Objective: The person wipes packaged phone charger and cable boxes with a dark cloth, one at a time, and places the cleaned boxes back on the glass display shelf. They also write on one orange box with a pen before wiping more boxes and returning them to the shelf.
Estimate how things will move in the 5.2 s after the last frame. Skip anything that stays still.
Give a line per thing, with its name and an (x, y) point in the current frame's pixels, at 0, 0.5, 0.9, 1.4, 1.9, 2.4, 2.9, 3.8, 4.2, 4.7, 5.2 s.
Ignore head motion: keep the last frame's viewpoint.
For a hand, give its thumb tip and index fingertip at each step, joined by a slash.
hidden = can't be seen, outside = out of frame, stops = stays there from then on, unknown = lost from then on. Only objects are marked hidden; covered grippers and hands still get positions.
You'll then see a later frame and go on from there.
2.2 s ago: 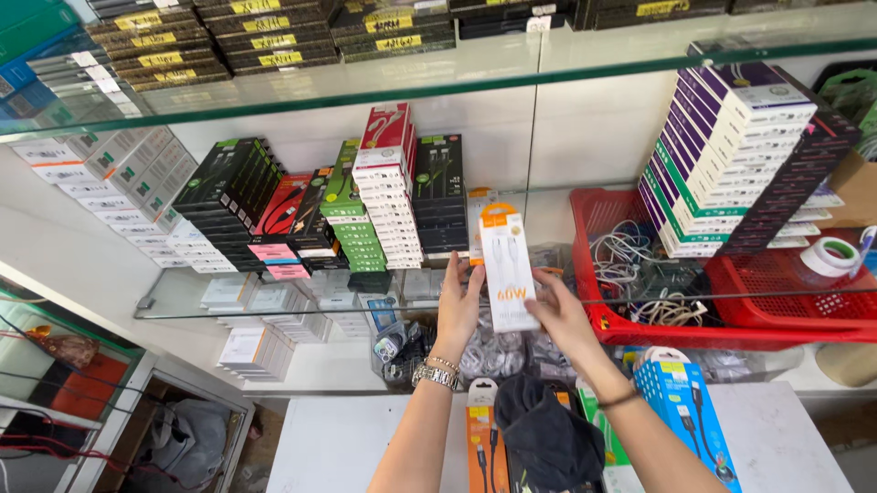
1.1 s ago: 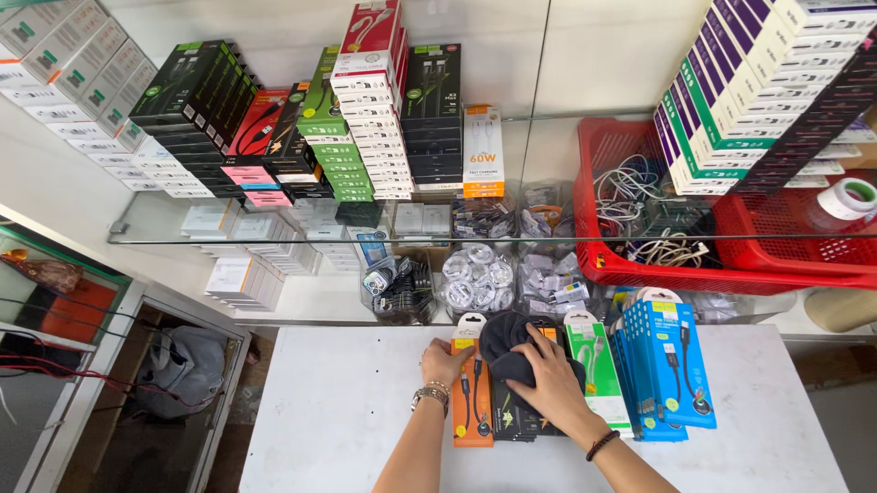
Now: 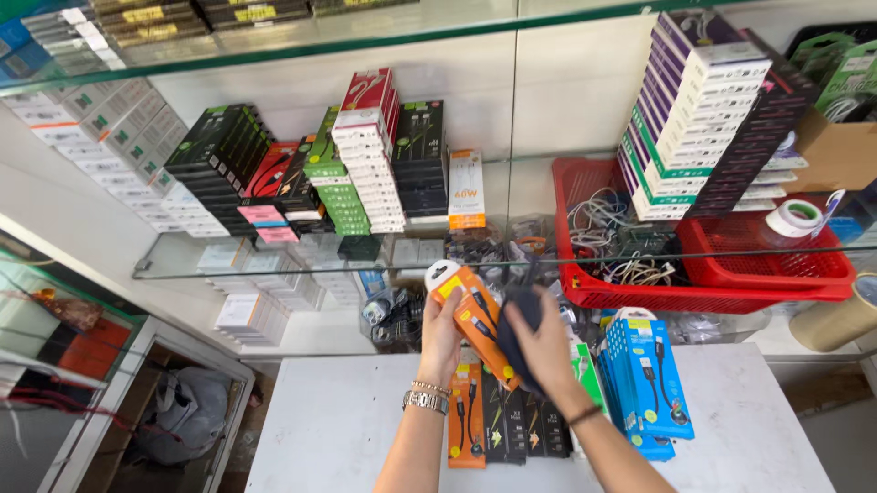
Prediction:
dark cloth: (522, 329) (556, 355) stops
orange cable box: (476, 325) (486, 328) (507, 326) (501, 331) (478, 326) (585, 296) (569, 246) (594, 234) stops
roll of white price labels: (795, 219) (795, 219) (795, 219) (795, 219) (795, 219) (795, 219) (795, 219) (795, 219) (780, 223) (698, 262) (599, 277)
left hand: (457, 290)/(456, 276) (438, 272)/(470, 269) (477, 275)/(499, 267) (471, 274)/(496, 265) (442, 263)/(488, 270) (573, 252)/(567, 239) (552, 209)/(516, 199) (772, 240)/(779, 226) (778, 236)/(785, 219) (706, 256)/(703, 240) (589, 261)/(601, 259)
right hand: (503, 308)/(521, 292) (512, 355)/(518, 331) (502, 302)/(507, 290) (510, 289)/(517, 285) (591, 305)/(585, 304) (741, 326)/(738, 318) (748, 282)/(743, 278) (681, 377)/(683, 384) (794, 280)/(782, 277) (704, 276)/(701, 256) (628, 277)/(617, 265)

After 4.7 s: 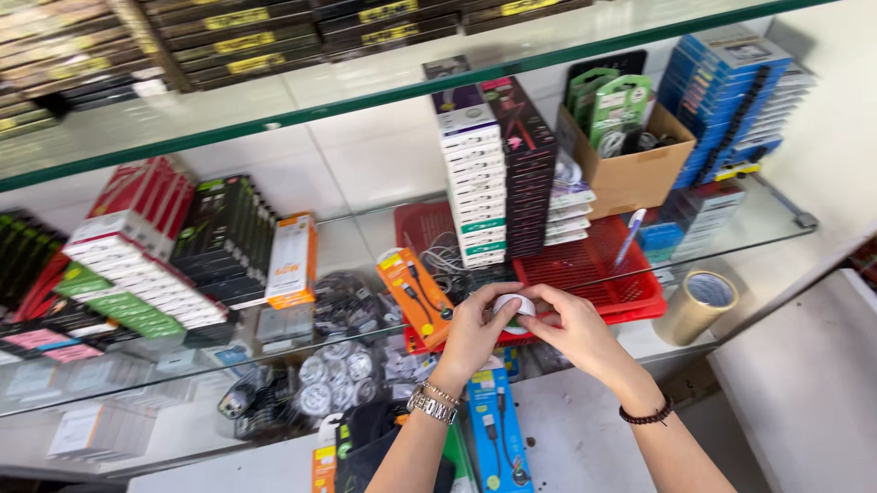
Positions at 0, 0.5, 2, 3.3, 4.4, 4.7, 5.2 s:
orange cable box: (415, 294) (415, 294) (443, 302) (417, 301) stops
roll of white price labels: (513, 311) (419, 345) (411, 360) (560, 253) stops
blue and white pen: (629, 237) (629, 237) (629, 237) (635, 229) (439, 243) stops
left hand: (518, 303)/(519, 284) (417, 324)/(427, 320) (419, 335)/(420, 289) (522, 286)/(525, 275) (408, 311)/(403, 282) stops
right hand: (524, 322)/(521, 299) (447, 339)/(440, 325) (425, 266)/(426, 258) (615, 250)/(643, 232) (417, 261)/(427, 262) (416, 263)/(428, 262) (411, 255)/(419, 257)

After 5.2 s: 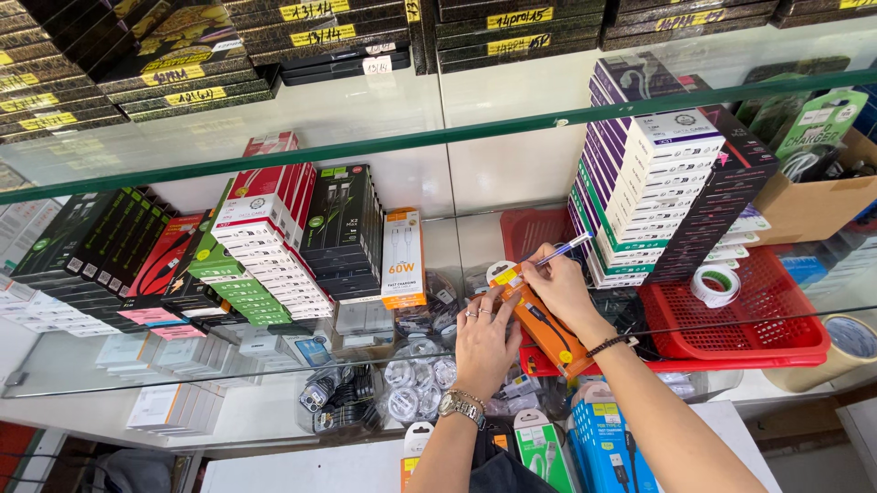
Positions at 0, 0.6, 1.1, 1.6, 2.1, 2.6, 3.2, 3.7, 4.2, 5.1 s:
orange cable box: (543, 322) (545, 309) (513, 292) (417, 248) (405, 247) stops
orange cable box: (412, 466) (412, 466) (412, 466) (412, 466) outside (410, 484) (442, 479) (518, 465) (599, 459) (597, 427)
blue and white pen: (559, 252) (743, 278) stops
left hand: (517, 326)/(516, 293) (586, 321)/(536, 282) (550, 338)/(489, 283) (399, 371)/(389, 358) (450, 459)/(424, 453) (412, 427)/(415, 421) (439, 388)/(437, 384) (497, 370)/(493, 364) (554, 370)/(563, 373) (559, 353)/(555, 349)
right hand: (522, 264)/(529, 267) (711, 285)/(740, 286) (600, 310)/(585, 295) (433, 244)/(445, 230) (490, 397)/(498, 376) (427, 456)/(430, 447) (445, 425)/(454, 418) (506, 406)/(514, 397) (663, 370)/(660, 370) (670, 401)/(679, 401)

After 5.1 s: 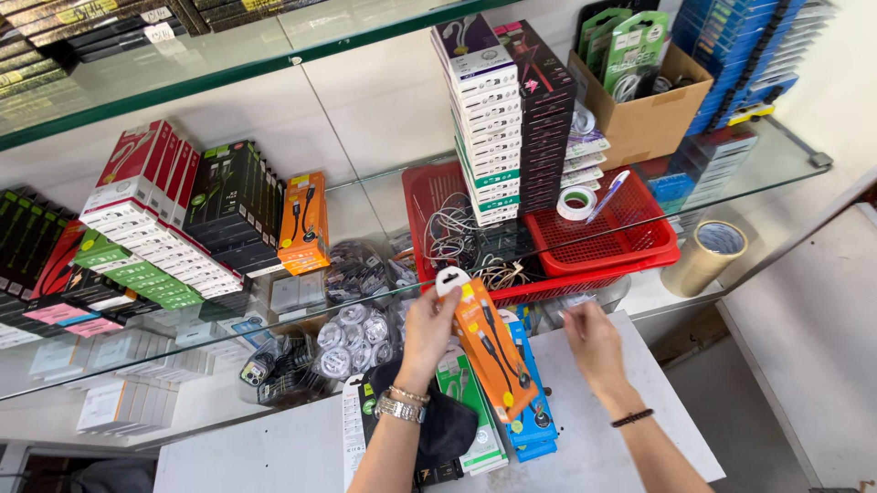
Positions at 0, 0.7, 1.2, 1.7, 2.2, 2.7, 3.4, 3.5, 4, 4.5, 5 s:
orange cable box: (488, 345) (439, 287) (432, 287) (400, 257) (400, 257) (400, 257) (435, 265) (435, 265) (437, 265) (437, 265) (403, 255)
roll of white price labels: (575, 204) (575, 204) (575, 202) (474, 237) (386, 308) (356, 326) (394, 324) (391, 324) (391, 324) (397, 326) (415, 270)
left hand: (457, 289)/(458, 288) (406, 242)/(398, 239) (439, 246)/(401, 226) (449, 237)/(462, 233) (399, 283)/(412, 282) (394, 300)/(402, 306) (413, 307)/(403, 265) (417, 305)/(404, 259) (409, 304)/(403, 263) (423, 307)/(412, 258) (415, 253)/(409, 233)
right hand: (567, 317)/(575, 316) (571, 368)/(573, 356) (567, 219)/(573, 205) (481, 266)/(483, 253) (430, 283)/(424, 270) (394, 315)/(389, 305) (423, 224)/(432, 220) (421, 224)/(430, 222) (419, 229)/(430, 209) (420, 225)/(430, 204) (424, 295)/(421, 257)

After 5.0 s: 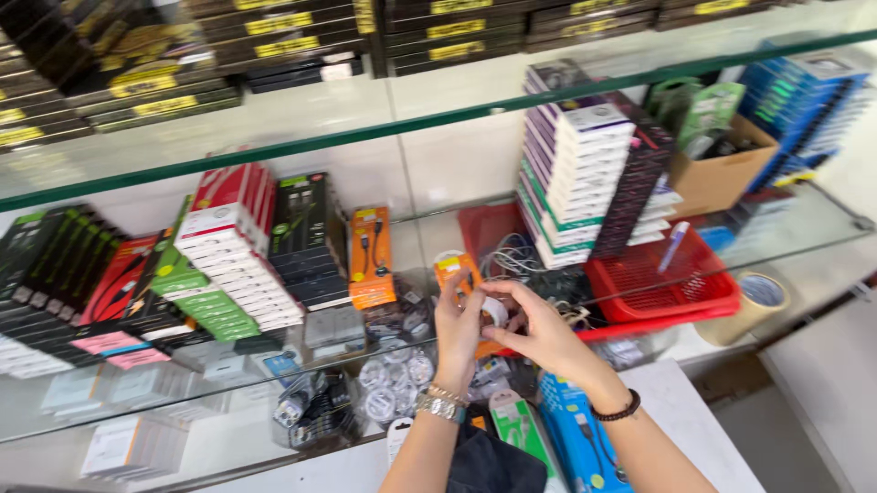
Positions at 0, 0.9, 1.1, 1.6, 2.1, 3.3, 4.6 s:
orange cable box: (463, 294) (469, 305) (479, 306) (480, 306) (477, 307) (468, 289) (360, 250)
roll of white price labels: (492, 311) (601, 273) stops
blue and white pen: (673, 246) (682, 239) (666, 260) (498, 250) (495, 249) (521, 257) (539, 268)
left hand: (479, 293)/(468, 272) (449, 296)/(450, 279) (465, 316)/(459, 287) (487, 317)/(470, 286) (489, 316)/(471, 286) (489, 326)/(480, 323) (341, 342)/(358, 344)
right hand: (494, 337)/(489, 298) (666, 247)/(664, 251) (613, 260)/(614, 256) (469, 261)/(475, 263) (470, 266)/(480, 266) (527, 285)/(529, 282) (430, 255)/(431, 257)

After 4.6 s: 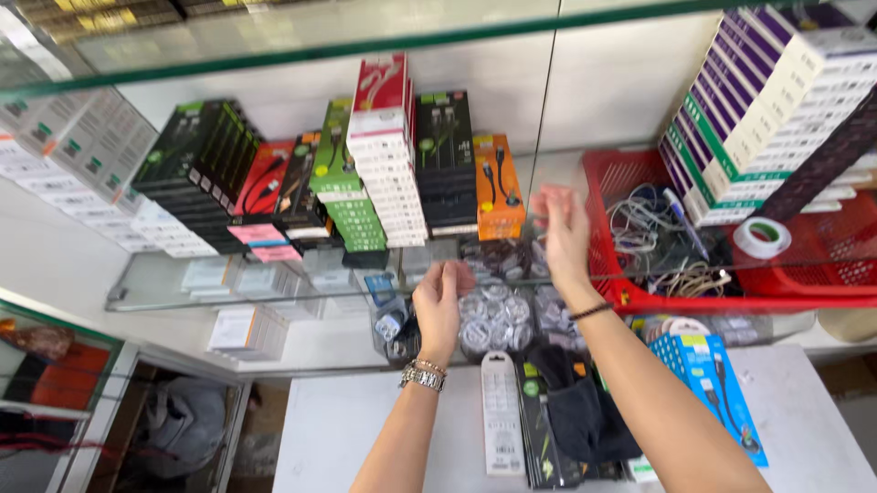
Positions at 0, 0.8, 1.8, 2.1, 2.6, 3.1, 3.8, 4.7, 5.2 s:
dark cloth: (582, 408) (577, 407) (597, 385) (560, 391) (557, 420) (583, 413) (583, 413) (563, 393) (583, 311)
orange cable box with white back: (502, 416) (485, 412) (489, 372) (537, 378) (477, 357) (537, 224) (494, 163) stops
black cable box with green label: (540, 422) (540, 422) (540, 422) (540, 422) (540, 422) (540, 422) (540, 422) (524, 363) (540, 326)
left hand: (450, 269)/(463, 275) (472, 365)/(475, 355) (476, 349)/(475, 334) (500, 336)/(524, 324) (435, 301)/(438, 291) (464, 232)/(462, 219) (504, 350)/(493, 373) (534, 341)/(529, 335) (551, 331)/(529, 311)
right hand: (554, 194)/(549, 198) (568, 403)/(565, 376) (585, 372)/(592, 350) (534, 375)/(538, 343) (526, 393)/(525, 358) (556, 258)/(564, 223) (540, 358)/(548, 313) (543, 408)/(563, 369) (556, 286)/(557, 260)

